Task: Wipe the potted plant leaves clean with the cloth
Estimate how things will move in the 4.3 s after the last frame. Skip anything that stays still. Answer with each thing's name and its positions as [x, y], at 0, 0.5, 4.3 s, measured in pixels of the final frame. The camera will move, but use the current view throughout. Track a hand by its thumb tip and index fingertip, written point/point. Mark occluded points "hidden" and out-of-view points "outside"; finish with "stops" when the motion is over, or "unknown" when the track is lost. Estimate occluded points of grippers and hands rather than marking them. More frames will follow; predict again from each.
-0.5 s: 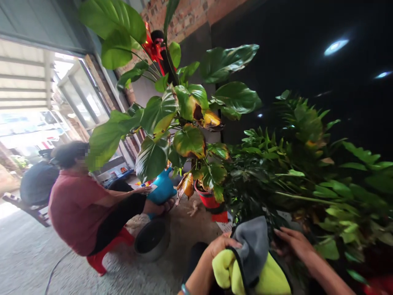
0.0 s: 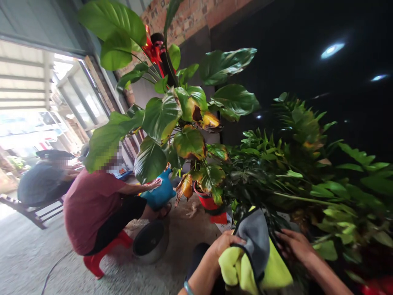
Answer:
grey and lime-green cloth: [253, 254] [258, 234] [264, 196]
left hand: [244, 239]/[244, 234] [255, 230]/[253, 225] [263, 197]/[261, 194]
right hand: [269, 232]/[276, 237] [270, 237]/[276, 246] [294, 207]/[299, 212]

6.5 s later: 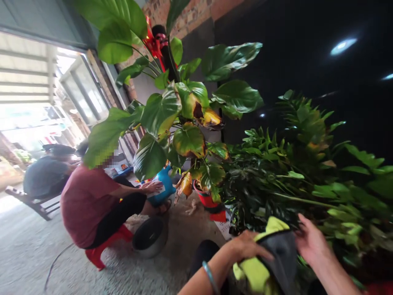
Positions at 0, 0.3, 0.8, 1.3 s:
grey and lime-green cloth: [270, 258] [256, 209] [253, 203] [261, 210]
left hand: [276, 253]/[272, 245] [253, 209]/[254, 201] [248, 204]/[249, 197] [257, 207]/[257, 203]

